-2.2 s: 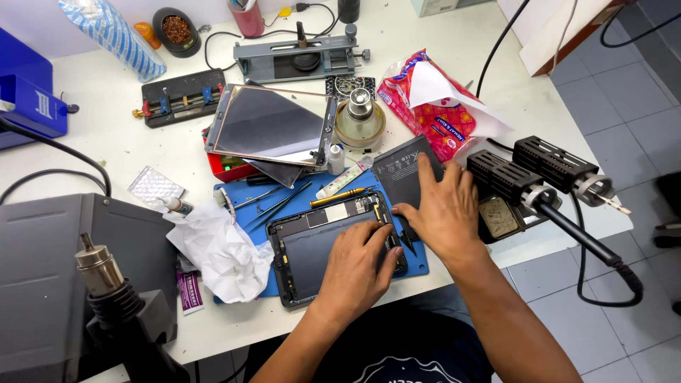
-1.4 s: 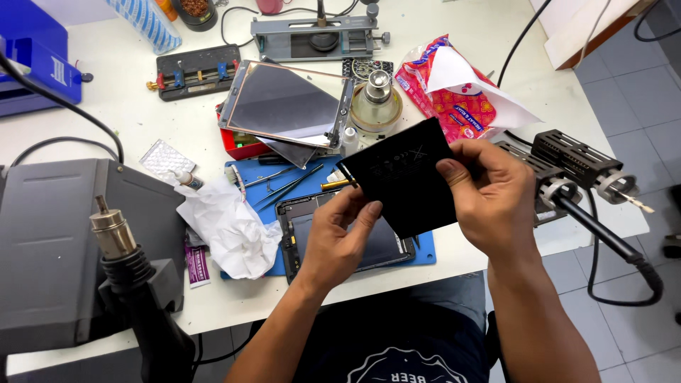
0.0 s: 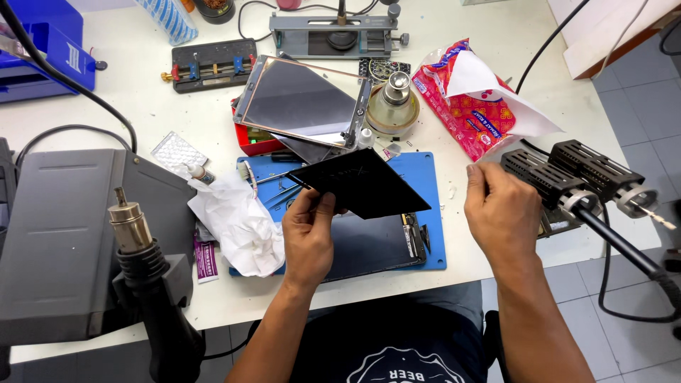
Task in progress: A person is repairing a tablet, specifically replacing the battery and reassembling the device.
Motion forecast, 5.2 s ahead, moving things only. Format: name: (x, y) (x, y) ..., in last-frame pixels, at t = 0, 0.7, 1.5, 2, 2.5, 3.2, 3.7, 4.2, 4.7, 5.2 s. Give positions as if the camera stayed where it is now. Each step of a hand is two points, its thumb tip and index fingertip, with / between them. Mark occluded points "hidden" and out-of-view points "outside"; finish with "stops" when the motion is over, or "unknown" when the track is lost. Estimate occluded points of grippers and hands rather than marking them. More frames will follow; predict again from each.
black tablet battery: (360, 184) (392, 188) (362, 237) (347, 233) (349, 233) (344, 234) (348, 235) (349, 234) (354, 231) (366, 226)
left hand: (325, 198)/(338, 190) (356, 194)/(370, 189) (343, 207)/(352, 195) (271, 223)/(272, 193) (309, 221)/(305, 219) (260, 235)/(254, 235) (238, 228)/(231, 212) (278, 219)/(264, 198) (318, 218)/(306, 195) (352, 208)/(342, 185)
right hand: (473, 169)/(474, 171) (476, 174)/(474, 159) (392, 288)/(367, 199) (367, 274)/(360, 212) (365, 273)/(360, 218) (364, 272)/(357, 218) (365, 275)/(358, 220) (365, 273)/(359, 219) (368, 270)/(361, 218) (402, 135)/(411, 120)

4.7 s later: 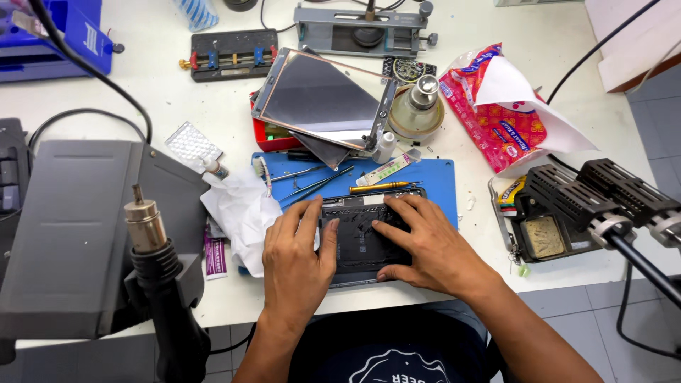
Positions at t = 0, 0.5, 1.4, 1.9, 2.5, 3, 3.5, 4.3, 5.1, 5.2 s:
black tablet battery: (367, 237) (376, 241) (380, 244) (384, 243) (382, 244) (381, 244) (373, 239) stops
roll of double-sided tape: (416, 115) (416, 115) (416, 112) (421, 102) (430, 85) (452, 114) (436, 193) (414, 219) (398, 219) (400, 219)
left hand: (333, 222)/(321, 198) (368, 215)/(359, 190) (384, 201)/(375, 174) (385, 206)/(375, 176) (385, 205)/(376, 180) (386, 197)/(386, 180) (400, 203)/(397, 165) (355, 206)/(358, 211) (323, 213)/(322, 214) (323, 214)/(322, 216)
right hand: (378, 277)/(375, 224) (423, 141)/(434, 126) (418, 140)/(423, 128) (425, 121)/(433, 119) (438, 106)/(459, 95) (470, 140)/(497, 116) (447, 205)/(451, 187) (412, 222)/(399, 206) (389, 215)/(380, 220) (388, 212)/(380, 218)

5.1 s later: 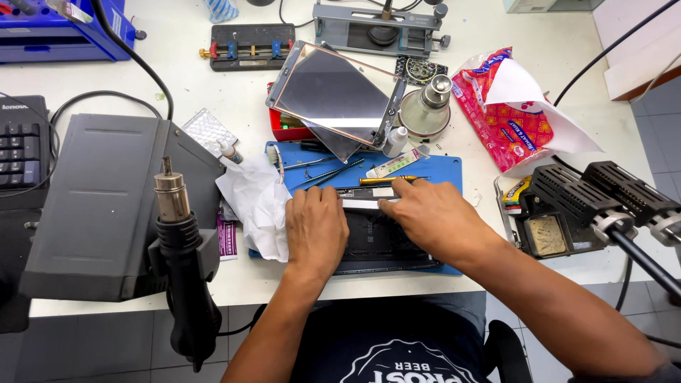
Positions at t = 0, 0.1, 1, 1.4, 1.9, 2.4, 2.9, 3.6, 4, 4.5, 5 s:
roll of double-sided tape: (410, 210) (412, 210) (427, 211) (434, 211) (445, 211) hidden hidden hidden (455, 230) (427, 234) hidden
white tape strip: (360, 204) (361, 204) (362, 202) (377, 201) (374, 201) (374, 204) (373, 205) (372, 202) (375, 203) stops
left hand: (336, 202)/(335, 203) (336, 203)/(335, 205) (364, 222)/(342, 204) (369, 224)/(341, 202) (372, 225)/(354, 200) (423, 236)/(396, 201) (426, 240)/(412, 204) (423, 238)/(410, 203) (416, 230)/(408, 199) (387, 219)/(387, 226) (347, 252)/(344, 257)
right hand: (401, 206)/(391, 211) (400, 203)/(391, 209) (394, 204)/(388, 204) (424, 201)/(412, 191) (447, 211)/(424, 202) (444, 201)/(428, 209) (429, 201)/(435, 208) (425, 202)/(428, 210) (437, 215)/(442, 219) (406, 238)/(390, 222) (411, 250)/(402, 261)

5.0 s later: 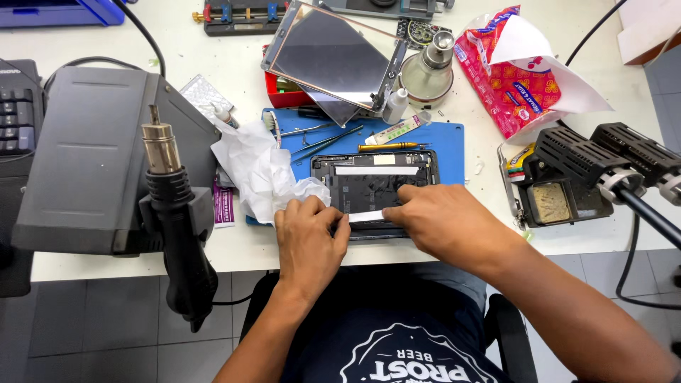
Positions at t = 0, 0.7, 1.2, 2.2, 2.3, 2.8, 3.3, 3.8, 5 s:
white tape strip: (366, 216) (363, 221) (364, 218) (381, 218) stops
left hand: (344, 218)/(341, 223) (338, 223)/(331, 215) (365, 252)/(340, 214) (382, 256)/(353, 213) (388, 254)/(358, 211) (405, 255)/(374, 211) (427, 259)/(403, 210) (444, 265)/(423, 211) (442, 254)/(420, 211)
right hand: (409, 214)/(399, 226) (404, 218)/(407, 229) (408, 221)/(395, 225) (455, 227)/(419, 221) (455, 225)/(421, 220) (449, 221)/(443, 224) (458, 223)/(440, 225) (440, 213)/(450, 221) (459, 203)/(463, 209)

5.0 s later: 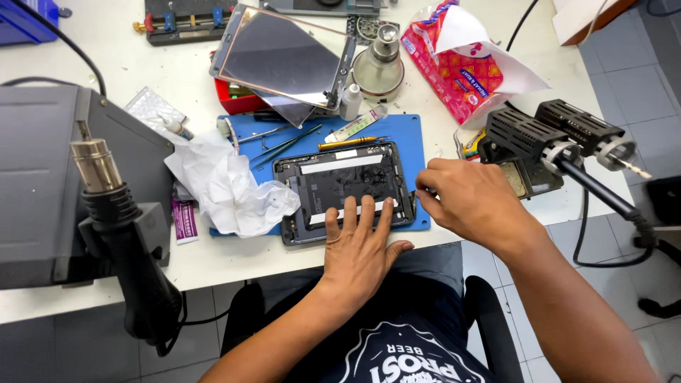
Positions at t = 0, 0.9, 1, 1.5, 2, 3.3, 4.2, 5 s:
roll of double-sided tape: (434, 197) (439, 169) (437, 169) (434, 155) stops
dark green tweezers: (287, 144) (287, 144) (287, 144) (287, 144) (287, 144) (342, 116) (424, 175) (418, 178)
white tape strip: (352, 212) (368, 207) stops
left hand: (412, 243)/(388, 204) (409, 238)/(386, 197) (409, 236)/(386, 196) (413, 228)/(392, 187) (397, 223)/(382, 193) (359, 214)/(344, 201) (377, 186)/(368, 168) (377, 189)/(368, 168)
right hand: (421, 191)/(427, 196) (405, 140)/(414, 138) (403, 141)/(415, 134) (401, 128)/(399, 111) (381, 116)/(381, 103) (344, 141)/(338, 92) (400, 176)/(400, 166) (397, 174)/(397, 168)

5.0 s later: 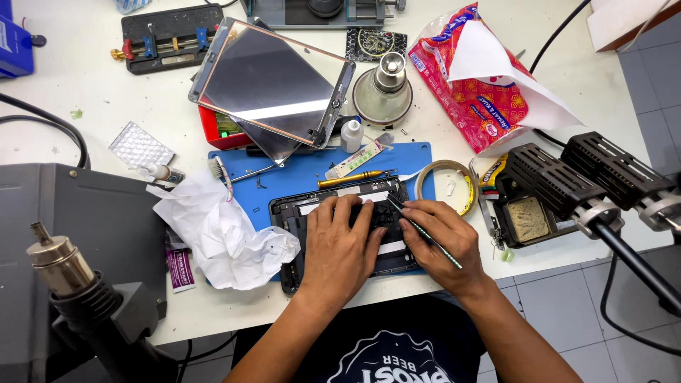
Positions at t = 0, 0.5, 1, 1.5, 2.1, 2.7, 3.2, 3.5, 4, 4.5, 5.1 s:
dark green tweezers: (425, 232) (426, 231) (427, 228) (428, 230) (435, 223) (437, 217) (435, 216) (435, 209) (439, 205) stops
left hand: (380, 230)/(370, 206) (381, 231)/(370, 205) (381, 230)/(369, 206) (382, 231)/(370, 206) (381, 231)/(369, 206) (381, 231)/(369, 207) (377, 223)/(369, 205) (375, 201)/(382, 191) (379, 196)/(385, 190) (379, 196)/(383, 192) (375, 192)/(377, 190)
right hand: (402, 218)/(402, 213) (402, 218)/(402, 213) (405, 217)/(402, 210) (404, 219)/(401, 212) (411, 211)/(412, 204) (412, 206)/(413, 201) (410, 203)/(411, 197) (414, 199)/(415, 194) stops

